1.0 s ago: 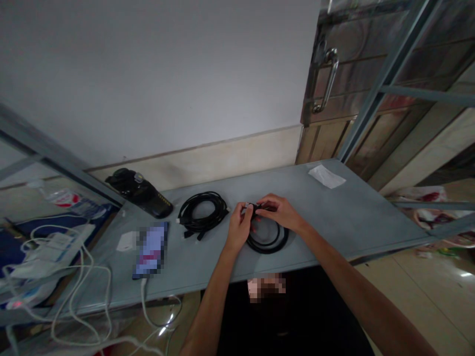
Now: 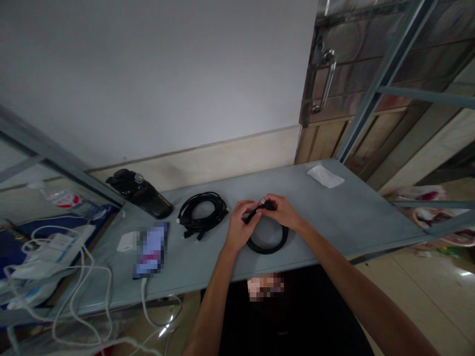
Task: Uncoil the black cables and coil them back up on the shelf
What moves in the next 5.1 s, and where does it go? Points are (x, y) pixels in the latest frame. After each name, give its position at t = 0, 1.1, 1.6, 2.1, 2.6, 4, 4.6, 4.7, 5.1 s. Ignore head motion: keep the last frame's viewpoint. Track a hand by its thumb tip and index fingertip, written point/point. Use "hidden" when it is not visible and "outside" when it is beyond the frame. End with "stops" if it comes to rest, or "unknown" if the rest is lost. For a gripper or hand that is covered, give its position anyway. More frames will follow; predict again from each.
black cable: (266, 228) (261, 223) (260, 221) (258, 219) (262, 221) (265, 230) (224, 208) (205, 200) (203, 208)
left hand: (261, 212)/(257, 204) (248, 204)/(247, 201) (242, 201)/(245, 198) (241, 200)/(249, 200) (248, 202)/(254, 202) (254, 204)/(257, 210) (208, 189)/(207, 198) (192, 185)/(192, 194) (193, 203)/(188, 200)
right hand: (257, 211)/(260, 208) (262, 197)/(259, 194) (266, 194)/(262, 190) (263, 197)/(262, 200) (263, 198)/(258, 201) (256, 211)/(255, 208) (260, 200)/(260, 204) stops

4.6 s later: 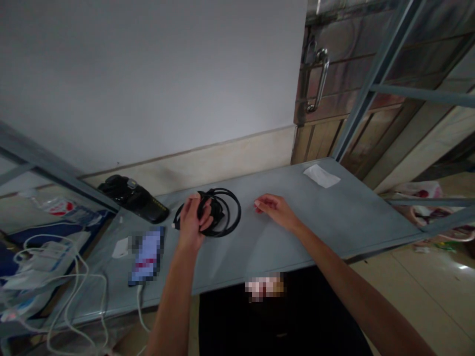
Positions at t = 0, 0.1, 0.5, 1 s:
black cable: (219, 212) (201, 204) (200, 211) (232, 221)
bundle of coiled black cables: (202, 215) (202, 215) (200, 217) (231, 228)
left hand: (202, 193)/(202, 202) (187, 189)/(187, 199) (189, 207)/(185, 204) (218, 216)/(218, 207)
right hand: (255, 203)/(256, 206) (255, 204)/(256, 206) (255, 204)/(257, 208) (226, 260)/(224, 229)

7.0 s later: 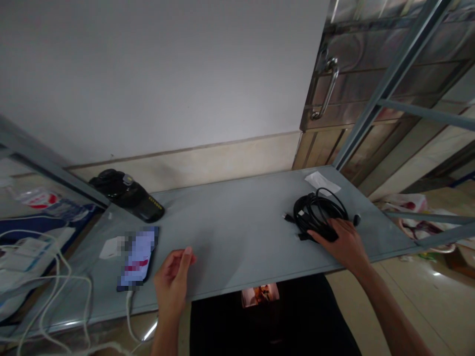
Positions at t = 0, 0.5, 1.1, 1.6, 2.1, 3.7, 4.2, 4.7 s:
black cable: (322, 210) (324, 210) (423, 186) (278, 218) (239, 238) (214, 251) (254, 253) (256, 289)
right hand: (309, 232)/(322, 229) (310, 233)/(322, 228) outside/(415, 216) (302, 235)/(282, 249) (252, 246)/(252, 257) (287, 233)/(281, 253) outside (444, 247)/(435, 238)

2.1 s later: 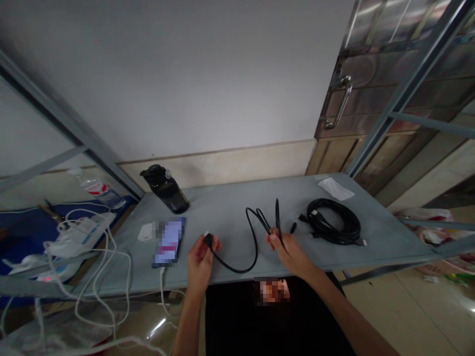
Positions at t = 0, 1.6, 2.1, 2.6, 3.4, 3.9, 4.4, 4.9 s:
black cable: (258, 229) (237, 237) (271, 244) (279, 263) (245, 253) (250, 223) (250, 211) (251, 214)
right hand: (272, 234)/(270, 247) (303, 225)/(297, 245) outside (445, 232)/(441, 228) (239, 279)/(238, 284) (237, 249)/(242, 234) (255, 212)/(256, 217) (266, 204)/(271, 195)

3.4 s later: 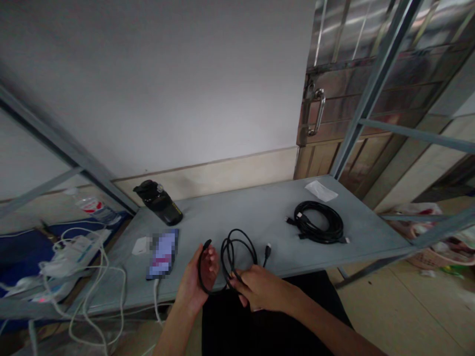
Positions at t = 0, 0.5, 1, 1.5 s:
black cable: (235, 259) (240, 230) (240, 218) (242, 220)
left hand: (208, 247)/(209, 247) (223, 212)/(231, 218) (236, 209)/(235, 206) (232, 208)/(232, 205)
right hand: (229, 285)/(229, 290) (227, 256)/(233, 241) (245, 219)/(246, 224) (255, 210)/(260, 201)

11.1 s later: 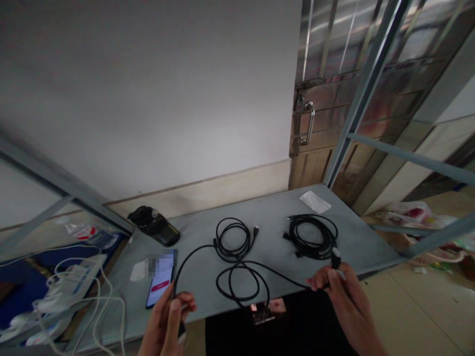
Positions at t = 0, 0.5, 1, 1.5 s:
black cable: (243, 280) (258, 288) (260, 292) (251, 315)
right hand: (332, 273)/(327, 280) (322, 279)/(313, 289) (292, 291)/(284, 297) (253, 310)/(253, 306)

